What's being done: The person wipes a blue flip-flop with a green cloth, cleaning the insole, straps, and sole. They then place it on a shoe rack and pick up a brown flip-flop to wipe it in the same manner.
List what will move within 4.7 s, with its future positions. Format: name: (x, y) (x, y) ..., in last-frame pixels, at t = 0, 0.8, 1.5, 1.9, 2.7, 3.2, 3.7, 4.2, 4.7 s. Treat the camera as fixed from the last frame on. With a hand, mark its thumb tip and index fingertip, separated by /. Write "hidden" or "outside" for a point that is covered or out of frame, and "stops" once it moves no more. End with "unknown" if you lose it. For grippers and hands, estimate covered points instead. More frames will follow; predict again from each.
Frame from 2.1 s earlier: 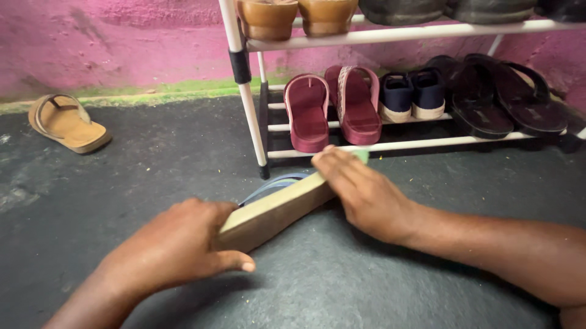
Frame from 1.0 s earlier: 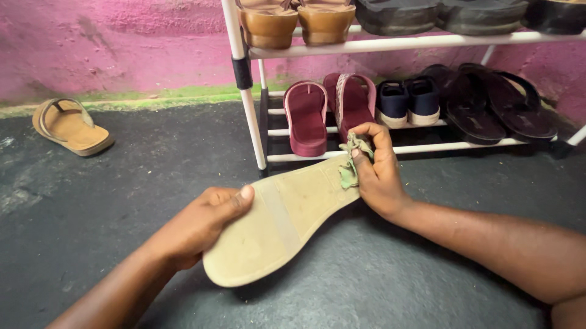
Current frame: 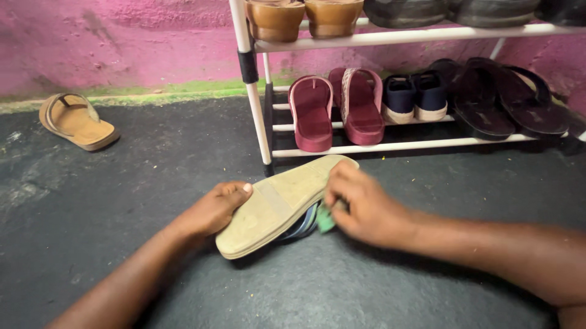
blue flip-flop with beige sole: (282, 205) (285, 207) (287, 205) (288, 200) (281, 209) (295, 215) (297, 213) (292, 206) (292, 209)
green cloth: (325, 218) (316, 192) (314, 197) (320, 190) (317, 165) (307, 185) (309, 177) (328, 151) (310, 166)
left hand: (253, 187)/(264, 203) (254, 192)/(269, 210) (257, 194)/(273, 213) (278, 253)/(247, 188) (253, 231)/(244, 240) (265, 255)/(251, 254) (264, 250)/(251, 248) (260, 249)/(245, 249) (259, 248)/(247, 246)
right hand: (334, 206)/(333, 199) (324, 216)/(311, 205) (323, 225)/(311, 219) (322, 205)/(317, 192) (334, 188)/(320, 175) (336, 206)/(313, 194) (337, 191)/(313, 177) (345, 162)/(327, 155) (335, 178)/(316, 166)

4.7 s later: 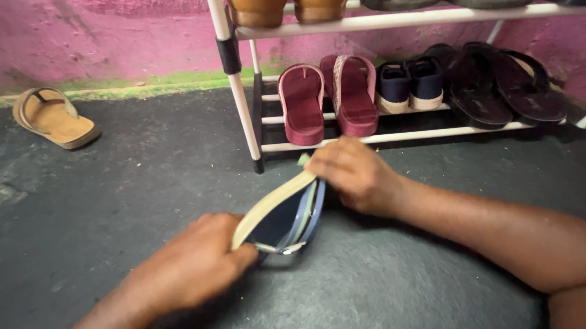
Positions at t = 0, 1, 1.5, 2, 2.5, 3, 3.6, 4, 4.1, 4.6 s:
blue flip-flop with beige sole: (287, 207) (277, 210) (290, 220) (298, 225) (300, 219) (304, 216) (300, 223) (300, 221) (301, 226) (320, 197)
green cloth: (305, 162) (354, 171) (326, 214) (321, 191) (318, 210) (307, 246) (307, 200) (333, 180) (326, 196) (276, 229)
left hand: (254, 247)/(242, 246) (238, 241)/(248, 234) (257, 263)/(265, 229) (258, 273)/(266, 226) (265, 268)/(270, 220) (263, 287)/(263, 223) (253, 267)/(257, 220) (259, 263)/(267, 216) (263, 270)/(265, 214) (276, 260)/(260, 177)
right hand: (331, 174)/(311, 162) (355, 178)/(365, 175) (330, 207)/(305, 193) (331, 196)/(312, 183) (326, 215)/(310, 200) (328, 247)/(302, 236) (326, 209)/(311, 198) (338, 194)/(330, 180) (331, 207)/(318, 188) (311, 306)/(272, 249)

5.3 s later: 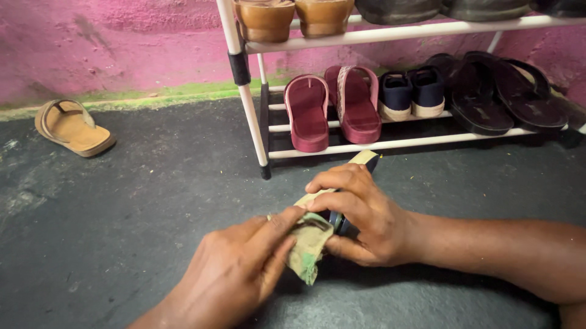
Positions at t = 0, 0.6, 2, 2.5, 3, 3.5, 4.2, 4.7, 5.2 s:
blue flip-flop with beige sole: (325, 208) (323, 207) (298, 213) (313, 206) (310, 208) (307, 213) (308, 212) (306, 213) (306, 245)
green cloth: (309, 245) (291, 240) (212, 199) (263, 193) (306, 245) (248, 183) (331, 268) (294, 228) (266, 189)
left hand: (289, 249)/(296, 213) (286, 248)/(281, 219) (196, 192)/(208, 177) (259, 201)/(252, 178) (290, 256)/(295, 229) (250, 187)/(241, 175) (313, 310)/(350, 279) (295, 251)/(287, 234) (273, 212)/(265, 195)
right hand: (321, 243)/(316, 206) (322, 260)/(295, 187) (321, 194)/(318, 203) (321, 183)/(313, 210) (318, 186)/(310, 208) (315, 190)/(308, 214) (317, 188)/(309, 211) (314, 194)/(306, 216) (304, 222)/(319, 229)

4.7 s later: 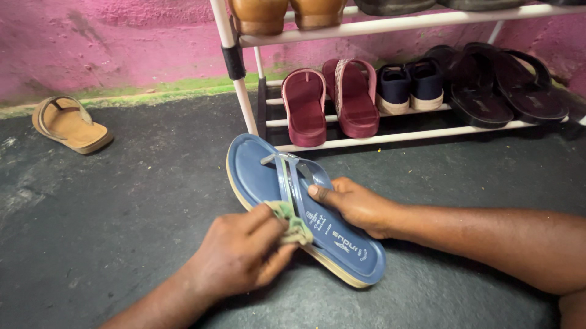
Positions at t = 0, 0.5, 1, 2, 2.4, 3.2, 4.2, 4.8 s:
blue flip-flop with beige sole: (304, 208) (304, 241) (301, 233) (300, 240) (309, 215) (405, 82) hidden hidden
green cloth: (291, 225) (262, 186) (323, 274) (284, 206) (228, 187) (211, 266) stops
left hand: (292, 247)/(284, 231) (270, 208)/(261, 191) (311, 291)/(309, 270) (277, 218)/(277, 198) (224, 202)/(215, 194) (443, 223)/(427, 217) unknown
right hand: (311, 189)/(304, 212) (302, 218)/(317, 224) (301, 210)/(319, 224) (302, 220)/(318, 221) (314, 192)/(330, 202) (463, 67)/(424, 90) unknown

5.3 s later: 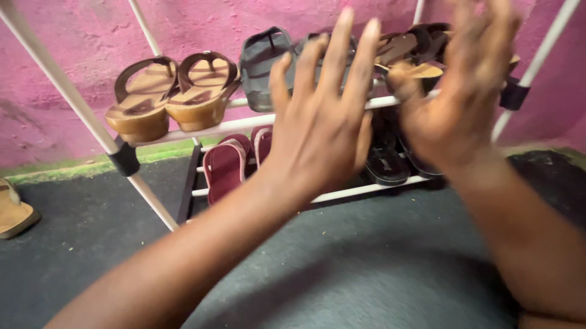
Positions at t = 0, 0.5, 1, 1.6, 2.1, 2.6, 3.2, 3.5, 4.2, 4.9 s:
green cloth: outside outside outside outside outside outside outside outside (180, 295) (209, 286)
brown flip-flop: (15, 210) (15, 210) (15, 210) (15, 210) (3, 200) outside (34, 295) outside outside outside
left hand: (358, 115)/(367, 38) (231, 250)/(200, 180) (129, 215)/(65, 175) (93, 214)/(70, 195) (99, 213)/(93, 208) (31, 223)/(9, 232) (38, 264)/(42, 248) (52, 286)/(70, 278) (156, 309)/(147, 281) (148, 311)/(148, 282)
right hand: (396, 77)/outside (208, 216)/(200, 156) (122, 207)/(101, 168) (76, 206)/(62, 174) (81, 168)/(76, 161) (71, 257)/(51, 244) outside/(89, 328) (176, 304)/(170, 302) (200, 299)/(210, 285) (225, 278)/(225, 268)

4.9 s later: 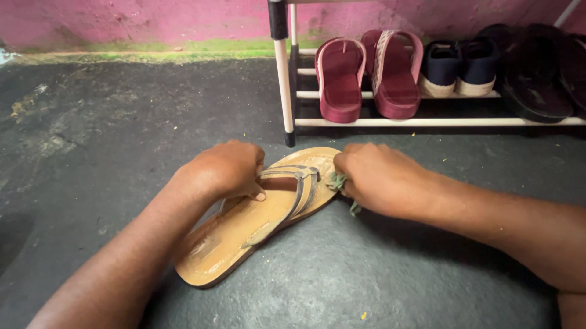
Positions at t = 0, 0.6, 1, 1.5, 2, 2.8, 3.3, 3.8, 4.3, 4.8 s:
green cloth: (340, 186) (323, 162) (325, 164) (327, 160) (328, 154) (292, 218) (319, 167) (310, 158) (298, 155) (300, 151)
left hand: (261, 201)/(256, 174) (262, 199)/(263, 168) (261, 199)/(262, 169) (262, 198)/(263, 169) (262, 197)/(264, 169) (262, 198)/(269, 171) (259, 198)/(268, 175) (259, 193)/(274, 169) stops
right hand: (349, 183)/(346, 173) (329, 164)/(318, 147) (333, 169)/(321, 156) (340, 169)/(325, 162) (333, 159)/(324, 146) (310, 236)/(296, 225) (327, 173)/(312, 160) (326, 170)/(306, 159) (323, 171)/(303, 158) (332, 174)/(308, 162)

